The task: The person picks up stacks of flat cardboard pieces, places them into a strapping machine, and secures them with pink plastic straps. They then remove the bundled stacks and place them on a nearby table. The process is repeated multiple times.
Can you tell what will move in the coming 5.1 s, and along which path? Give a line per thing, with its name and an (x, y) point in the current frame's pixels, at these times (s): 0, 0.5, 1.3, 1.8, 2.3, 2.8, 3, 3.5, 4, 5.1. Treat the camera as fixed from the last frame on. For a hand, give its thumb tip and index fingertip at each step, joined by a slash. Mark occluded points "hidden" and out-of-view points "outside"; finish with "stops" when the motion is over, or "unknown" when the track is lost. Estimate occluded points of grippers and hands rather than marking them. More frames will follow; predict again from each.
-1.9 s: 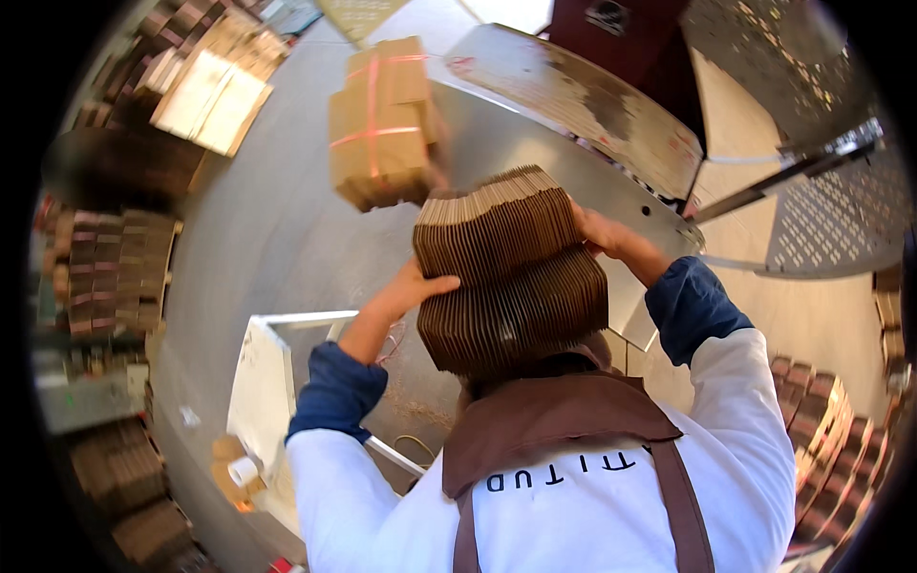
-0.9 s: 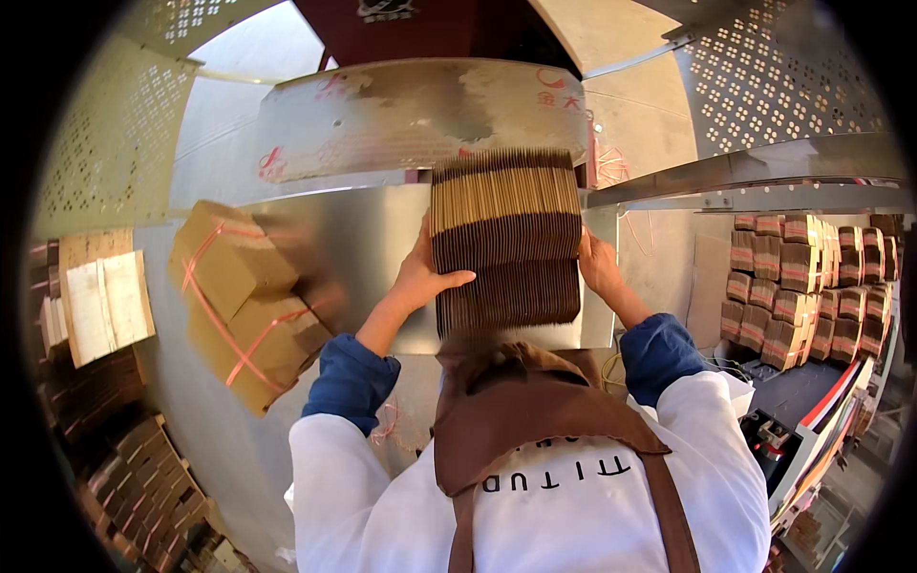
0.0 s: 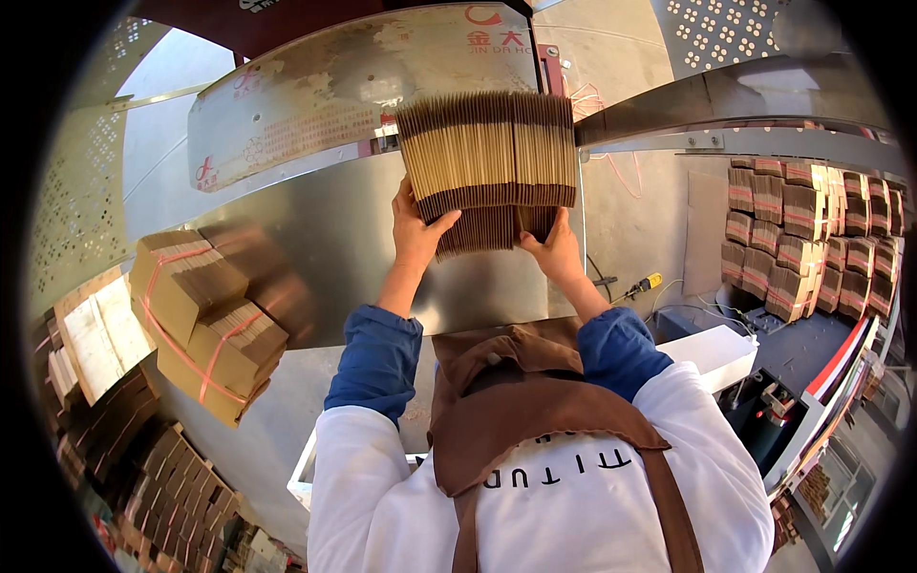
cardboard stack with a single pink strap: (487, 169) (491, 166) (490, 130) (490, 125) (497, 122) (500, 119) (499, 121) (499, 115) (500, 117) (414, 243)
left hand: (456, 213)/(412, 174) (456, 214)/(413, 177) (449, 178)/(412, 145) (446, 173)/(412, 144) (452, 173)/(419, 141) (452, 170)/(417, 136) (456, 171)/(421, 138) (456, 169)/(420, 137) (458, 168)/(423, 137) (409, 303)/(361, 286)
right hand: (523, 235)/(551, 208) (527, 230)/(559, 204) (531, 194)/(554, 170) (532, 194)/(557, 170) (533, 196)/(556, 171) (534, 193)/(558, 168) (535, 193)/(558, 169) (533, 192)/(556, 168) (532, 194)/(558, 167) (479, 278)/(488, 237)

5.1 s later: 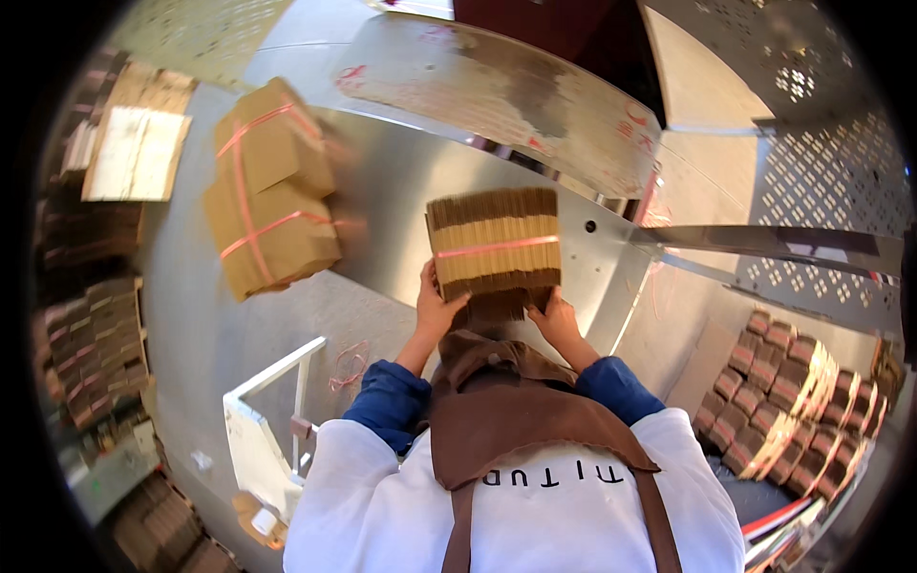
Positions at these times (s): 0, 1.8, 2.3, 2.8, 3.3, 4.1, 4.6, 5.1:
cardboard stack with a single pink strap: (496, 251) (353, 190) hidden hidden hidden hidden hidden hidden
unstrapped stack of flat cardboard pieces: hidden outside outside outside outside outside (331, 502) (344, 499)
left hand: (468, 295)/(435, 258) (442, 431)/(451, 432) (434, 431)/(445, 428) (437, 502)/(443, 504) (452, 530)/(459, 531) (436, 538)/(440, 537) (411, 530)/(414, 528) (341, 520)/(354, 540)
right hand: (530, 308)/(554, 279) (365, 280)/(374, 275) (317, 336)/(325, 328) (323, 411)/(324, 404) (302, 451)/(291, 448) (290, 453)/(286, 445) (325, 538)/(297, 532) (336, 544)/(311, 536)

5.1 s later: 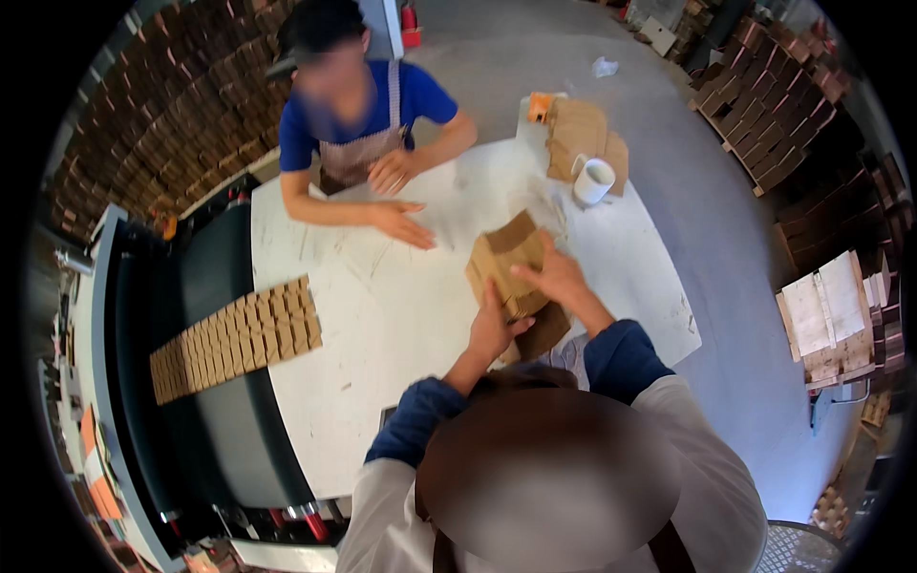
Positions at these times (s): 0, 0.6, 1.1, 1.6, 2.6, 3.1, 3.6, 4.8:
left hand: (532, 322)/(487, 279) (520, 315)/(478, 271) (510, 283)/(470, 269) (520, 281)/(477, 273) (529, 278)/(483, 266) (528, 280)/(483, 267) (524, 280)/(483, 268) (533, 279)/(487, 266)
right hand: (516, 271)/(547, 231) (522, 265)/(537, 234) (518, 266)/(531, 245) (522, 266)/(534, 249) (533, 264)/(539, 243) (533, 265)/(538, 245) (531, 267)/(539, 243) (537, 260)/(541, 243)

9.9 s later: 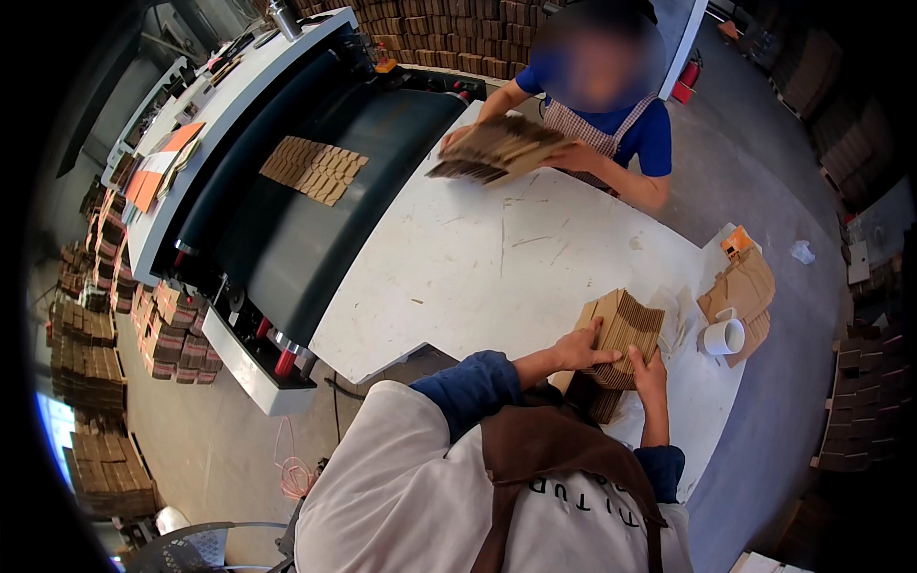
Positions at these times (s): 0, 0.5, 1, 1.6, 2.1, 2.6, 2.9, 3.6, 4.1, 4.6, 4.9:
unstrapped stack of flat cardboard pieces: (612, 350) (613, 349) (614, 350) (613, 350) (613, 350) (613, 349) (613, 349) (612, 349) (614, 351) (606, 351) (576, 345)

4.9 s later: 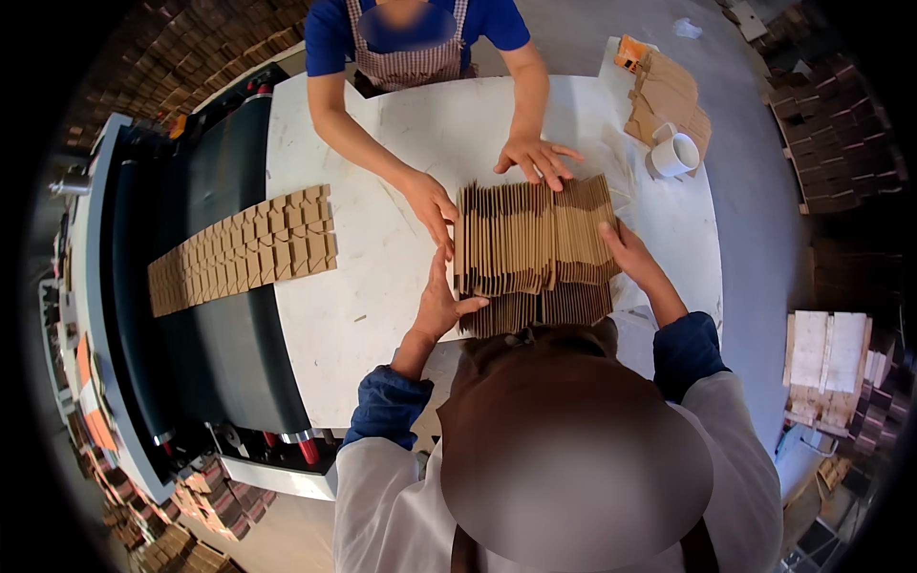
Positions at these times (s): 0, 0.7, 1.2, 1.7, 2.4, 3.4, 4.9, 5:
unstrapped stack of flat cardboard pieces: (536, 255) (528, 261) (484, 262) (414, 463) (495, 562) (498, 569) (481, 565) (481, 564)
left hand: (485, 302)/(442, 245) (482, 310)/(456, 229) (472, 335)/(400, 281) (464, 502)/(408, 522) outside/(525, 571) outside/(529, 562) (499, 559)/(516, 563) (499, 555)/(518, 561)
right hand: (595, 229)/(607, 204) (605, 244)/(600, 233) (559, 241)/(552, 224) (387, 396)/(382, 388) (452, 566)/(453, 550) outside/(464, 567) (458, 553)/(442, 557) (458, 550)/(443, 553)

